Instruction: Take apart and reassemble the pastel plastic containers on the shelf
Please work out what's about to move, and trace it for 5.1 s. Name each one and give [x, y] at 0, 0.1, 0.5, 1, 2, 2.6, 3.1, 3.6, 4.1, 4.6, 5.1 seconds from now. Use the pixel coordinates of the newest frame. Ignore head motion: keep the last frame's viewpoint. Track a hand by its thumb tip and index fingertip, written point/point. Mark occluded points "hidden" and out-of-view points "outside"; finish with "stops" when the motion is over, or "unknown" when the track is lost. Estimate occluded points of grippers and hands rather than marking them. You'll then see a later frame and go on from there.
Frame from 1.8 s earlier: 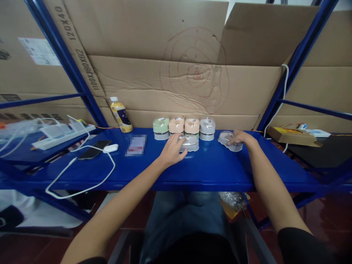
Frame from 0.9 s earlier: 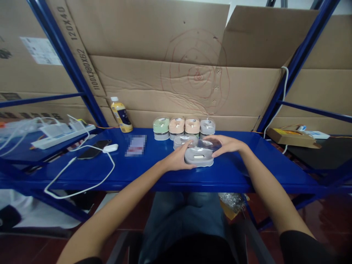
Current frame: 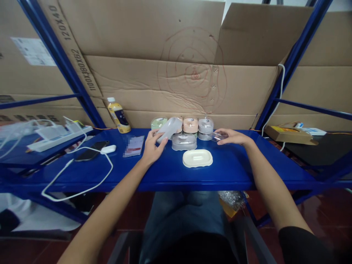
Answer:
grey plastic container: [169, 130] [171, 130] [181, 138] [198, 155] [198, 155] [198, 155] [196, 156] [210, 159] [246, 140] [245, 134] [234, 133]
grey plastic container: [184, 142] [184, 142] [184, 142] [184, 142] [184, 142] [184, 142] [184, 142] [186, 142] [221, 153] [224, 134] [221, 131]
clear plastic lid: [218, 136] [212, 138] [210, 135] [201, 147] [198, 151] [198, 151] [196, 152] [210, 155] [246, 138] [245, 132] [234, 131]
left hand: [167, 138]/[167, 135] [168, 139]/[168, 136] [177, 147]/[178, 141] [195, 164]/[197, 150] [197, 168]/[192, 140] [199, 170]/[191, 138] [196, 168]/[191, 140] [184, 147]/[181, 137] [214, 164]/[217, 146] [232, 140]/[223, 130] [226, 135]/[223, 131]
right hand: [217, 144]/[212, 135] [216, 149]/[209, 136] [210, 147]/[204, 132] [206, 157]/[197, 138] [205, 163]/[193, 145] [205, 163]/[193, 146] [204, 167]/[191, 145] [218, 173]/[207, 147] [243, 144]/[252, 135] [239, 137]/[250, 132] [229, 140]/[237, 128]

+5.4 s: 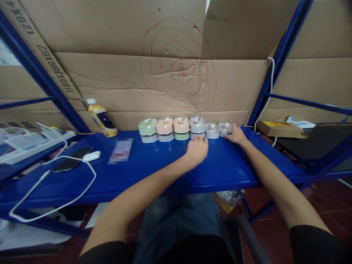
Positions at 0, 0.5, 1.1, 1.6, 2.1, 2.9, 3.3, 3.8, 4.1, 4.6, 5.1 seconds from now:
grey plastic container: [225, 130] [219, 136] stops
grey plastic container: [197, 124] [196, 123] [187, 142] [183, 151] [179, 142] [182, 150] [182, 151] [219, 113] [225, 122] stops
grey plastic container: [197, 135] [197, 135] [197, 135] [197, 135] [197, 135] [197, 135] [197, 135] [197, 135] [197, 135] [194, 132] [199, 148]
clear plastic lid: hidden hidden hidden [184, 146] [199, 130] [184, 146] [184, 147] hidden hidden hidden hidden
left hand: [206, 146]/[204, 142] [178, 143]/[175, 142] [181, 151]/[180, 133] [185, 164]/[180, 137] [177, 147]/[178, 143] [186, 162]/[177, 135] [185, 161]/[178, 136] [181, 151]/[175, 137] [181, 151]/[176, 137] [179, 150]/[175, 138] [182, 152]/[177, 138]
right hand: [225, 136]/[232, 125] [190, 127]/[201, 121] [197, 146]/[189, 134] [183, 160]/[179, 139] [195, 135]/[196, 126] [183, 159]/[177, 140] [184, 161]/[180, 140] [215, 118]/[227, 109] [220, 123]/[233, 119] [193, 136]/[196, 124] [190, 143]/[201, 134]

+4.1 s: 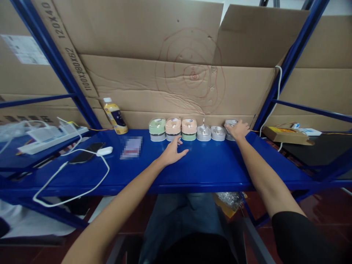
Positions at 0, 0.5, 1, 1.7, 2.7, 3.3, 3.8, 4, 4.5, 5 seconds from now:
grey plastic container: [203, 133] [204, 133] [210, 148] [195, 151] [194, 148] [194, 152] [192, 152] [193, 151] [193, 152] [196, 145]
clear plastic lid: hidden hidden hidden [193, 143] [207, 132] [193, 146] [192, 147] [192, 146] [192, 147] hidden
left hand: [188, 151]/[183, 137] [187, 150]/[183, 138] [189, 152]/[184, 138] [191, 162]/[187, 137] [190, 154]/[190, 148] [193, 163]/[186, 136] [192, 161]/[186, 137] [191, 160]/[185, 139] [190, 160]/[186, 139] [186, 151]/[184, 141]
right hand: [226, 126]/[239, 123] [200, 137]/[203, 126] [197, 144]/[208, 136] [194, 154]/[191, 138] [203, 141]/[202, 125] [194, 159]/[188, 141] [194, 160]/[187, 141] [193, 159]/[187, 140] [197, 162]/[189, 141] unknown

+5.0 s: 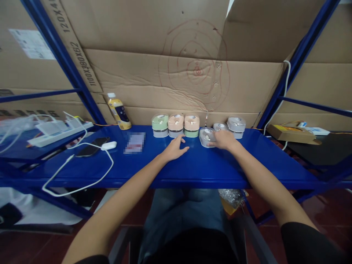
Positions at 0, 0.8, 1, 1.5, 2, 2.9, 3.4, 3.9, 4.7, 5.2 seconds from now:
grey plastic container: [200, 139] [206, 129] stops
peach plastic container: [191, 122] [191, 122] [196, 120] [193, 147] [194, 146] [194, 146] [193, 144] [193, 144] [218, 118] [219, 123]
clear plastic lid: hidden hidden hidden [194, 144] [209, 129] [206, 136] [194, 141] [194, 141] hidden hidden
left hand: [188, 148]/[186, 137] [188, 146]/[186, 137] [189, 144]/[184, 133] [191, 157]/[190, 137] [193, 153]/[195, 145] [193, 152]/[192, 141] [195, 155]/[187, 133] [194, 153]/[187, 134] [187, 143]/[185, 134] [187, 129]/[185, 118]

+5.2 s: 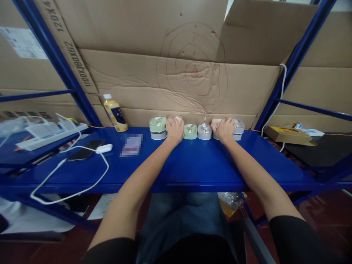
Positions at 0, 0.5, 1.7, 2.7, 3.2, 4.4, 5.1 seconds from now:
green plastic container: [190, 131] [190, 131] [193, 149] [182, 130] [193, 150] [191, 148] [190, 147]
clear plastic lid: hidden hidden [194, 146] [214, 126] [196, 144] [192, 144] [191, 143]
left hand: [185, 131]/[184, 120] [182, 130]/[185, 122] [194, 160]/[192, 139] [179, 138]/[180, 134] [192, 160]/[187, 136] [192, 156]/[187, 139] [191, 154]/[185, 139]
right hand: [213, 124]/[223, 121] [213, 122]/[218, 121] [194, 162]/[187, 141] [209, 128]/[212, 122] [196, 157]/[191, 138] [194, 159]/[187, 139] [193, 156]/[188, 137]

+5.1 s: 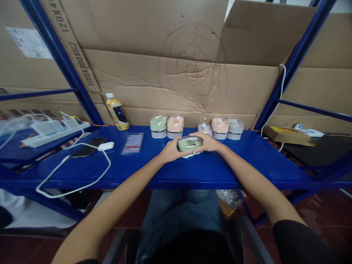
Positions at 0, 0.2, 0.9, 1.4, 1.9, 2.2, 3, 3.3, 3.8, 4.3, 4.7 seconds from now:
green plastic container: [189, 144] [191, 146] [194, 130] stops
peach plastic container: [175, 123] [175, 123] [175, 123] [178, 121] [179, 120] [199, 136] [194, 149] [185, 131] [193, 147] stops
clear plastic lid: hidden hidden hidden hidden hidden [198, 132] [208, 129] [211, 124] [205, 132] [193, 144] [192, 144]
left hand: [191, 153]/[185, 138] [190, 156]/[185, 140] [190, 134]/[193, 130] [185, 132]/[182, 118] [179, 125]/[181, 115] [189, 144]/[198, 133] [190, 157]/[194, 147] [180, 139]/[183, 136] [191, 156]/[190, 139] [193, 156]/[186, 133] [192, 158]/[188, 137]
right hand: [193, 154]/[188, 136] [194, 156]/[188, 137] [204, 132]/[205, 130] [204, 132]/[204, 131] [205, 131]/[206, 130] [200, 144]/[199, 123] [204, 132]/[203, 124] [210, 125]/[205, 122] [199, 141]/[198, 126] [192, 156]/[187, 138] [192, 157]/[187, 139]

